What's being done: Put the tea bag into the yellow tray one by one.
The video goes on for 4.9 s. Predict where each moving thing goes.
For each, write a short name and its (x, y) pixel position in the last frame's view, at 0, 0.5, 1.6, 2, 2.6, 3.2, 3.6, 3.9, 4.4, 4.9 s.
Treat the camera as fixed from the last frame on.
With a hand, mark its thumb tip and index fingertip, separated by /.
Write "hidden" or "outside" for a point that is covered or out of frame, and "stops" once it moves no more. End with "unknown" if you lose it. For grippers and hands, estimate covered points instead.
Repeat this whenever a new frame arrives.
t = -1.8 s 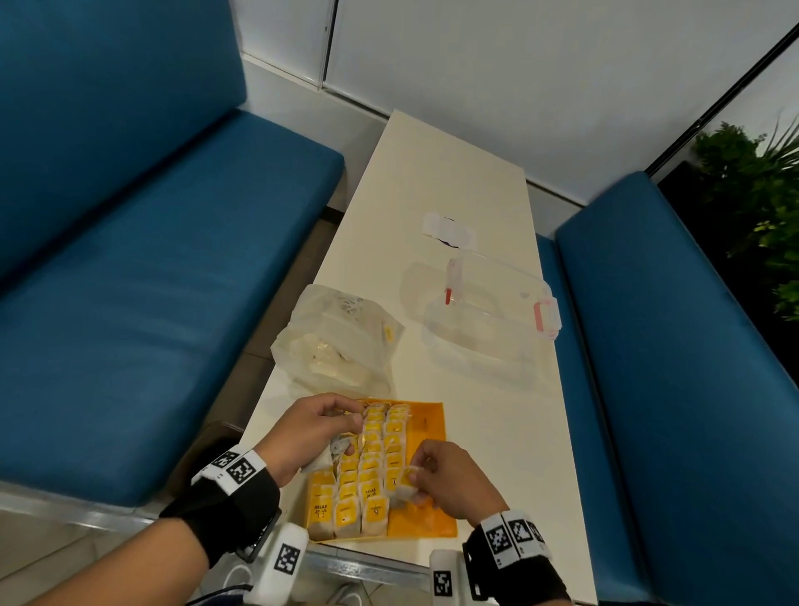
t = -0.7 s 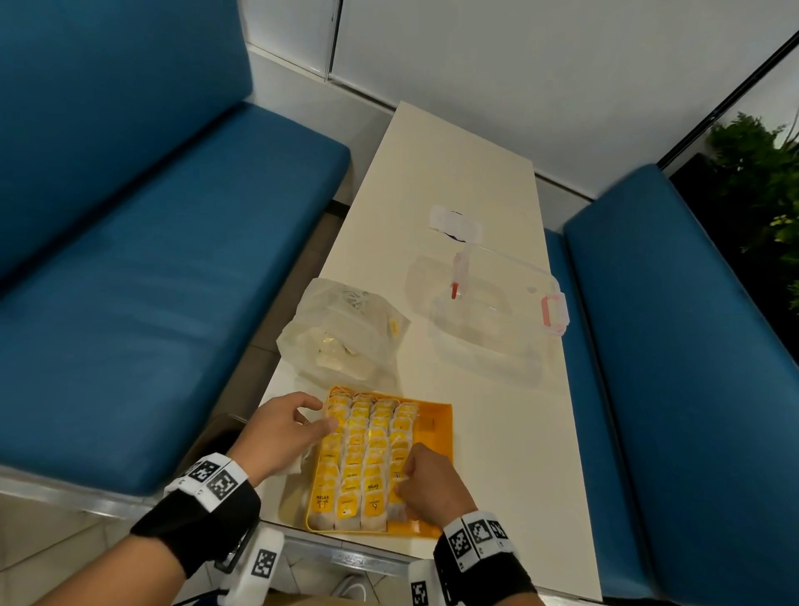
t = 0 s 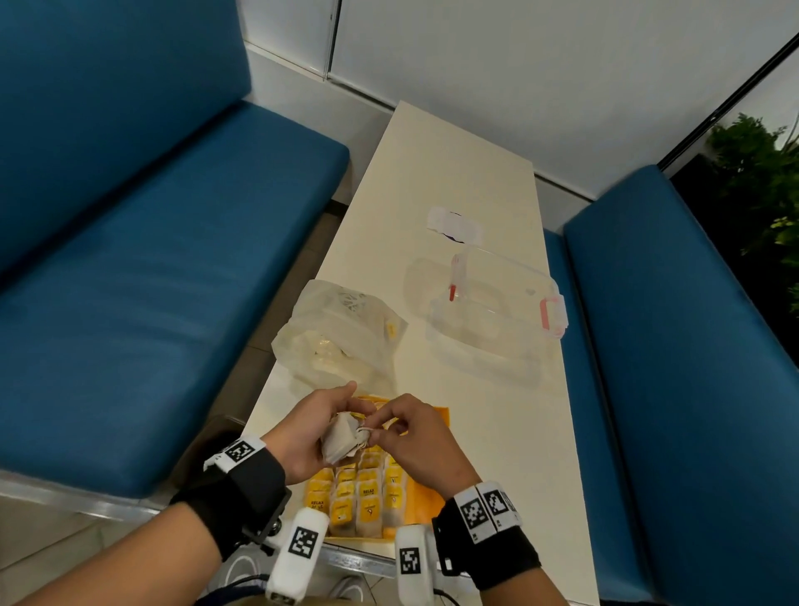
bunch of tea bags: (342, 437) (325, 450) hidden hidden hidden hidden hidden hidden (312, 453) (335, 440)
tea bag with yellow tag: hidden (370, 422) (401, 452) (406, 509) (396, 518) stops
left hand: (356, 385)/(376, 411) (369, 398)/(382, 421) (357, 417)/(355, 408) (338, 438)/(337, 421) (334, 440)/(335, 423) (333, 439)/(335, 425) (332, 441)/(335, 425) (332, 442)/(334, 426) (323, 374)/(352, 413) (335, 364)/(368, 408)
right hand: (369, 434)/(368, 432) (390, 405)/(383, 404) (416, 439)/(414, 442) (423, 491)/(409, 495) (414, 499)/(400, 487) (396, 526)/(402, 497) (402, 508)/(401, 496) (405, 502)/(401, 494) (398, 501)/(399, 493) (360, 456)/(352, 430)

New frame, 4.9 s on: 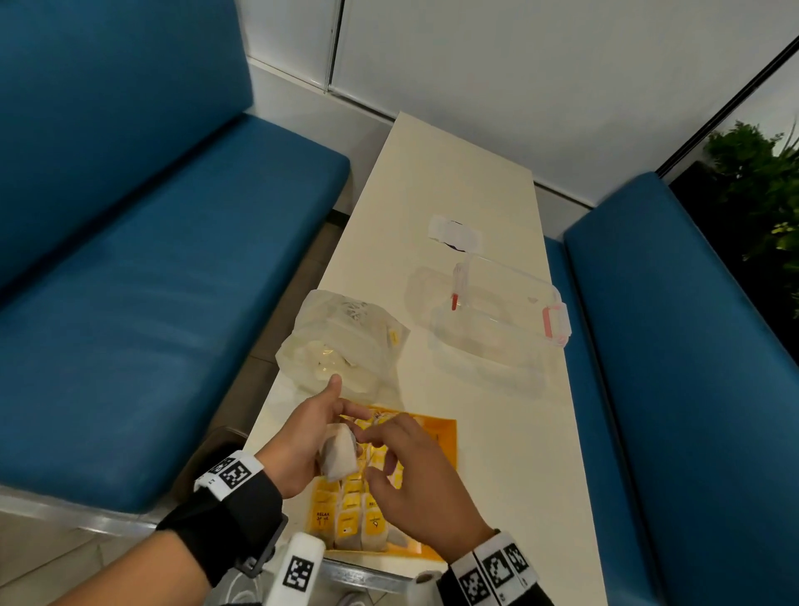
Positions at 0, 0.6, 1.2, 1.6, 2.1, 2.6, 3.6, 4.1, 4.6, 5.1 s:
bunch of tea bags: (338, 452) (355, 433) (342, 464) (338, 426) (334, 427) hidden hidden (332, 454) (360, 451) (358, 451)
tea bag with yellow tag: hidden hidden (385, 436) (380, 432) (390, 456) (411, 453) (399, 538) stops
left hand: (338, 376)/(371, 419) (362, 375)/(386, 405) (382, 427)/(384, 425) (374, 436)/(376, 426) (371, 443)/(372, 413) (392, 449)/(388, 439) (337, 476)/(342, 445) (337, 384)/(367, 425) (364, 380)/(394, 417) (385, 399)/(396, 412)
right hand: (364, 470)/(356, 443) (369, 448)/(374, 427) (397, 437)/(385, 417) (392, 421)/(394, 412) (404, 448)/(408, 445) (416, 450)/(421, 451) (403, 530)/(406, 497) (447, 461)/(449, 437) (355, 454)/(364, 435) (391, 421)/(392, 426)

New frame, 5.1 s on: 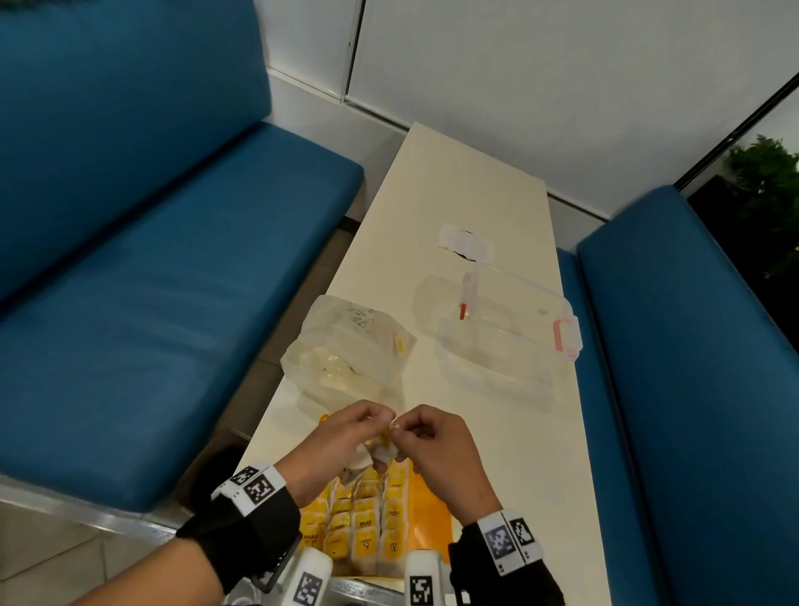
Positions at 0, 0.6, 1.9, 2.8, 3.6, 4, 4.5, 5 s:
bunch of tea bags: (358, 460) hidden hidden (342, 461) hidden hidden hidden hidden
tea bag with yellow tag: (382, 446) (395, 436) (418, 444) hidden hidden hidden hidden hidden
tea bag with yellow tag: hidden hidden hidden hidden (376, 432) (389, 434) (429, 482) (420, 481)
left hand: (388, 408)/(398, 421) (391, 443)/(394, 431) (321, 440)/(323, 414) (339, 387)/(370, 421) (384, 441)/(391, 415) (385, 440)/(393, 444) (325, 426)/(324, 418) (322, 436)/(323, 416)
right hand: (393, 430)/(394, 435) (407, 429)/(405, 429) (423, 436)/(429, 436) (401, 436)/(400, 423) (377, 438)/(381, 432) (398, 431)/(397, 430) (439, 466)/(437, 471) (431, 458)/(424, 461)

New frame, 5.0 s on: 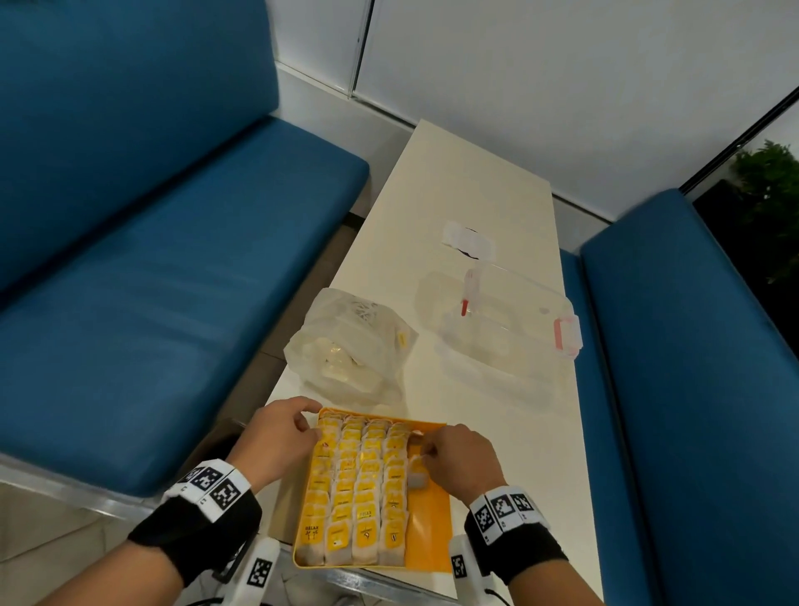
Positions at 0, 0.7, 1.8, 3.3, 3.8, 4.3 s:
translucent plastic bag: (350, 346) (350, 346) (350, 346) (350, 346) (350, 346) (376, 313)
tea bag with yellow tag: (418, 472) (419, 443) hidden hidden hidden hidden
tea bag with yellow tag: hidden hidden (347, 428) (418, 454) (420, 448) hidden
left hand: (323, 425)/(324, 406) (324, 426)/(329, 407) (360, 389)/(378, 408) (323, 430)/(334, 397) (319, 393)/(311, 376) (337, 293)/(356, 291)
right hand: (429, 450)/(422, 453) (429, 428)/(432, 429) (365, 430)/(364, 426) (435, 435)/(429, 440) (409, 394)/(420, 373) (387, 309)/(410, 271)

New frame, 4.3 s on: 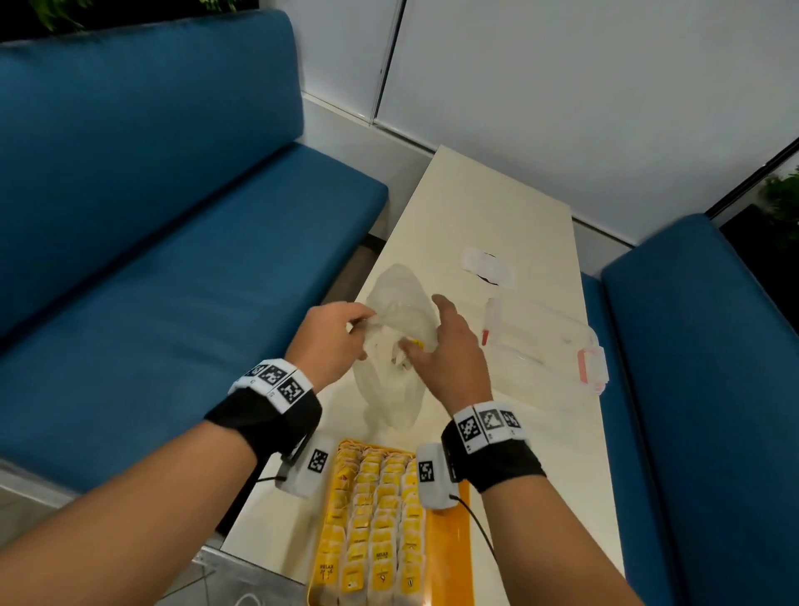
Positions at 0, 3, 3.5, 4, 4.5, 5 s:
translucent plastic bag: (396, 344) (348, 355) (359, 351) (377, 330) (393, 322) (413, 358)
bunch of tea bags: hidden hidden hidden hidden (395, 343) (348, 412)
right hand: (408, 341)/(432, 303) (397, 367)/(398, 356) (422, 369)/(420, 360) (387, 370)/(397, 340) (451, 338)/(446, 339) (471, 363)/(459, 364)

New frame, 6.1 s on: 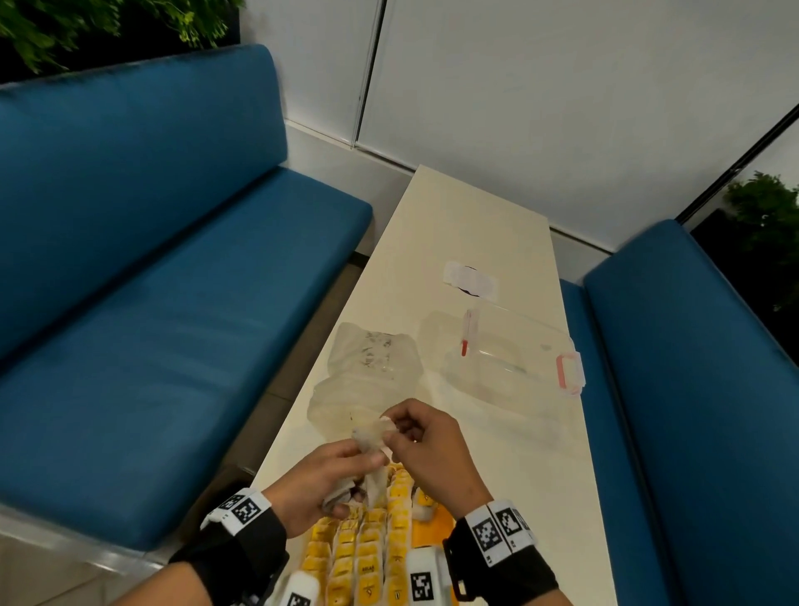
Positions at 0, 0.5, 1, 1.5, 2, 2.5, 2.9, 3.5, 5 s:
bunch of tea bags: (356, 481) (355, 481) (359, 486) (359, 486) (358, 486) (357, 479) (353, 473) (359, 453) (353, 458)
tea bag with yellow tag: (375, 434) (406, 432) (429, 465) (437, 548) (424, 512) hidden hidden hidden hidden
tea bag with yellow tag: hidden hidden hidden hidden hidden (375, 471) (377, 458) (395, 462) (420, 525)
left hand: (386, 452)/(390, 461) (368, 474)/(377, 469) (371, 478)/(378, 473) (368, 478)/(375, 473) (369, 479)/(375, 474) (378, 451)/(386, 460) (373, 431)/(388, 445) (393, 441)/(385, 446) (365, 461)/(364, 456)
right hand: (387, 434)/(383, 422) (434, 441)/(419, 428) (448, 454)/(435, 450) (450, 523)/(436, 530) (436, 490)/(432, 496) (375, 477)/(383, 471) (375, 462)/(388, 448) (404, 460)/(400, 453) (434, 508)/(426, 511)

